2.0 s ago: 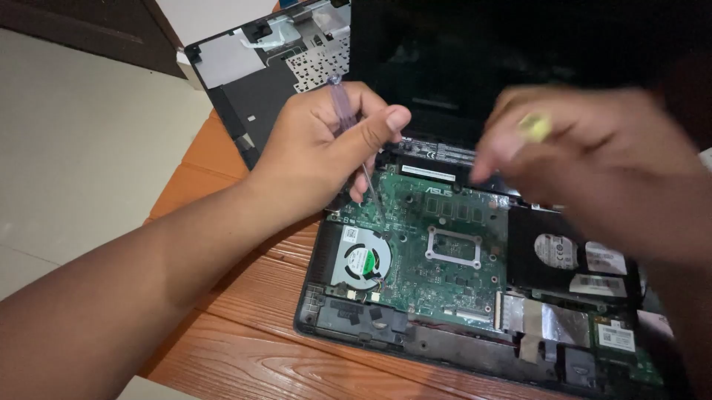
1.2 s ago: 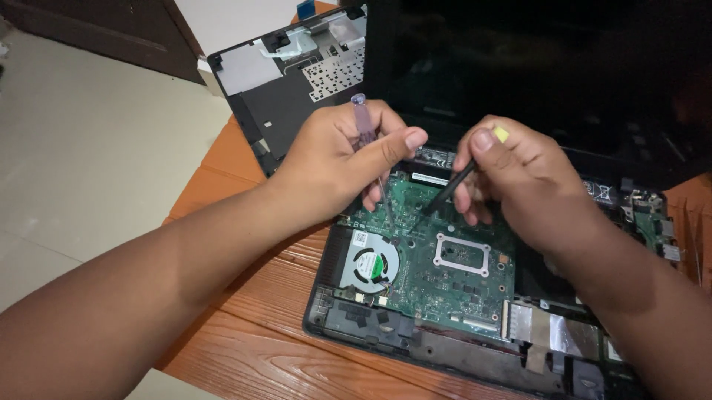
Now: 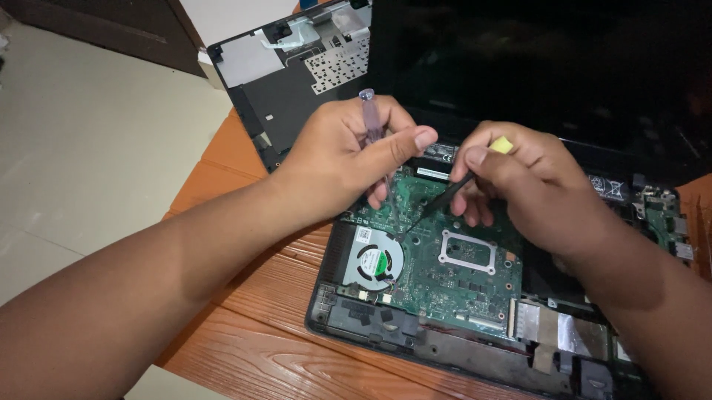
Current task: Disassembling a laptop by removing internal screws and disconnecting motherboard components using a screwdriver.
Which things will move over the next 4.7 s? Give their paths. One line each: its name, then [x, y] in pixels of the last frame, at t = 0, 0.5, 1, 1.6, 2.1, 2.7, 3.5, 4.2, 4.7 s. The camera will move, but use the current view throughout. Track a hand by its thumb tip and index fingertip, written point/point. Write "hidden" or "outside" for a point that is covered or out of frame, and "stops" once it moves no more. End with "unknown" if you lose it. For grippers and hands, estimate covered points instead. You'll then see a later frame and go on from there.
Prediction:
black screwdriver with yellow cap: [456, 187] [454, 190] [455, 190] [461, 182] [486, 175] [482, 134] [487, 147] [483, 152] [508, 133]
left hand: [429, 135]/[412, 153] [429, 134]/[411, 152] [428, 133]/[412, 152] [425, 131]/[411, 152] [422, 121]/[416, 152] [403, 95]/[416, 145] stops
right hand: [468, 151]/[455, 179] [467, 152]/[453, 181] [462, 158]/[450, 183] [472, 162]/[455, 179] [491, 127]/[482, 166] [479, 142]/[490, 127] [480, 124]/[482, 145] [473, 130]/[477, 148] [520, 95]/[506, 122]

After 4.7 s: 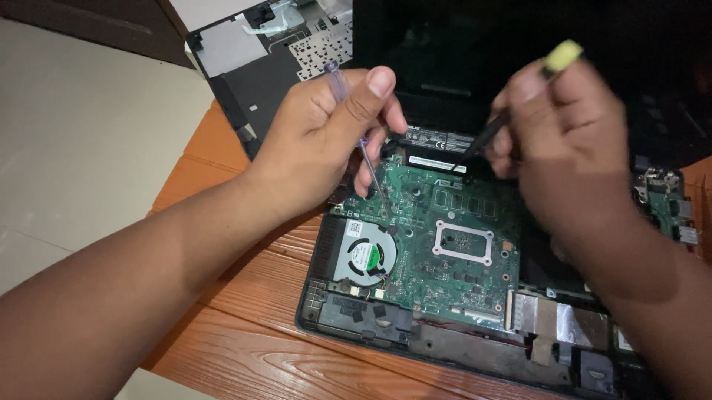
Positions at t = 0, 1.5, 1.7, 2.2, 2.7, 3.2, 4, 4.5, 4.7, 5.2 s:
clear purple-handled screwdriver: [357, 132] [357, 132] [358, 132] [358, 133] [361, 139] [374, 158] [397, 198] [399, 204] [399, 202] [391, 188]
black screwdriver with yellow cap: [504, 116] [473, 135] [464, 138] [497, 113] [525, 157] [553, 203] [490, 296] [483, 295] [484, 297] [477, 307]
left hand: [385, 76]/[403, 131] [389, 81]/[402, 132] [390, 81]/[401, 134] [390, 81]/[403, 133] [385, 77]/[411, 137] [401, 107]/[424, 151] [443, 168]/[448, 214] [452, 184]/[444, 219] [452, 182]/[444, 216] [441, 162]/[438, 201]
right hand: [517, 74]/[502, 104] [451, 131]/[465, 145] [443, 140]/[451, 154] [480, 110]/[469, 128] unknown

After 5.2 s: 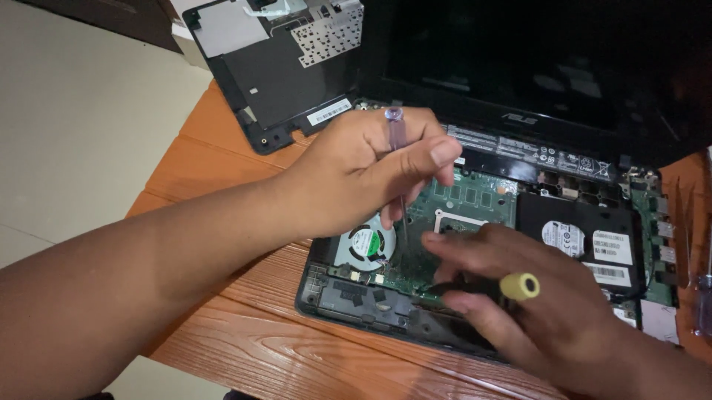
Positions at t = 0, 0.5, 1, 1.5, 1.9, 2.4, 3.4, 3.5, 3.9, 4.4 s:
clear purple-handled screwdriver: [399, 169] [399, 165] [400, 166] [401, 172] [401, 212] stops
black screwdriver with yellow cap: [476, 288] [461, 275] [450, 279] [435, 282] [442, 274] [446, 266] [452, 269] stops
left hand: [452, 143]/[443, 184] [450, 137]/[441, 182] [451, 140]/[443, 183] [457, 152]/[444, 191] [460, 234]/[465, 248] [462, 244]/[470, 245] [465, 264]/[477, 247] stops
right hand: [450, 297]/[432, 236] [433, 298]/[432, 277] [435, 297]/[430, 285] [440, 287]/[408, 285] [445, 284]/[424, 278] [434, 286]/[447, 275] [433, 286]/[439, 272] [439, 283]/[431, 265] [436, 282]/[437, 274] [432, 287]/[431, 265]

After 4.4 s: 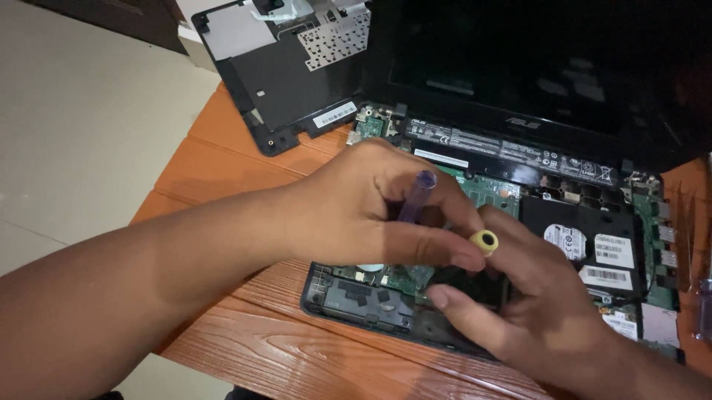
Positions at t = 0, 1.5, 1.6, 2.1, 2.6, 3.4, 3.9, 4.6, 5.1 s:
clear purple-handled screwdriver: [407, 217] [407, 218] [407, 218] [407, 222] [406, 220] [404, 220] [403, 220] [402, 219] [391, 196]
black screwdriver with yellow cap: [455, 268] [459, 270] [459, 270] [457, 270] [456, 268] [453, 271] [459, 273] [454, 268] [456, 247]
left hand: [468, 261]/[476, 245] [470, 260]/[479, 242] [469, 259]/[480, 240] [469, 266]/[479, 250] [469, 267]/[477, 246] [471, 276]/[469, 253] [467, 273]/[473, 250] [466, 273]/[467, 250] [473, 231]/[473, 221]
right hand: [435, 286]/[434, 265] [441, 282]/[431, 268] [437, 287]/[433, 263] [439, 284]/[429, 262] [443, 280]/[444, 276] [438, 283]/[453, 281] [442, 282]/[447, 279] [449, 284]/[427, 267] [430, 296]/[420, 286]

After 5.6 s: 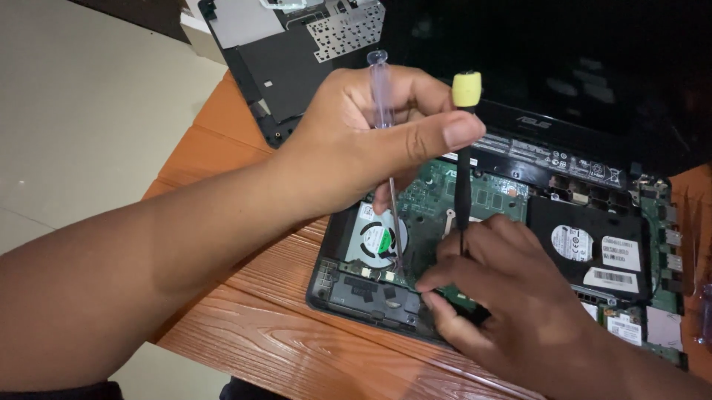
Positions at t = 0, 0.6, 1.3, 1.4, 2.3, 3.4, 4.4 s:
clear purple-handled screwdriver: [387, 150] [384, 146] [380, 143] [380, 140] [373, 116] [409, 179] [389, 141]
black screwdriver with yellow cap: [464, 169] [460, 167] [456, 162] [456, 157] [441, 118] [480, 208] [549, 202]
left hand: [471, 127]/[449, 141] [465, 122]/[441, 139] [460, 114]/[444, 127] [457, 106]/[441, 123] [437, 65]/[428, 89] [497, 172]/[477, 181] [419, 57]/[463, 112]
right hand: [425, 300]/[424, 288] [427, 298]/[421, 287] [431, 292]/[430, 288] [437, 294]/[436, 286] [476, 231]/[470, 218] [487, 251]/[473, 240] [506, 230]/[634, 112]

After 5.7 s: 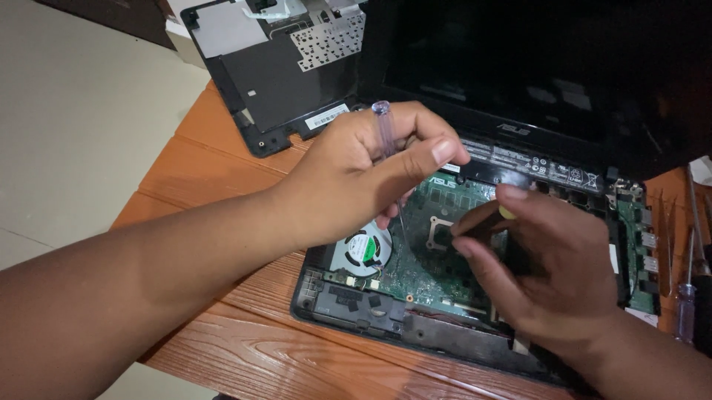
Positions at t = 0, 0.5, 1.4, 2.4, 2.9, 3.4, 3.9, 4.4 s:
black screwdriver with yellow cap: [478, 229] [477, 231] [482, 234] [479, 224] [481, 216] [480, 214] [475, 222] [554, 180]
left hand: [447, 144]/[460, 165] [445, 143]/[458, 164] [455, 169]/[464, 186] [458, 170]/[463, 186] [458, 171]/[463, 187] [458, 171]/[465, 190] [453, 172]/[463, 182] [458, 172]/[471, 175]
right hand: [461, 251]/[495, 186] [466, 252]/[540, 163] [468, 237]/[493, 193] [461, 239]/[502, 177] [472, 231]/[518, 161] [485, 227]/[527, 152] [476, 239]/[499, 171] [544, 188]/[621, 89]

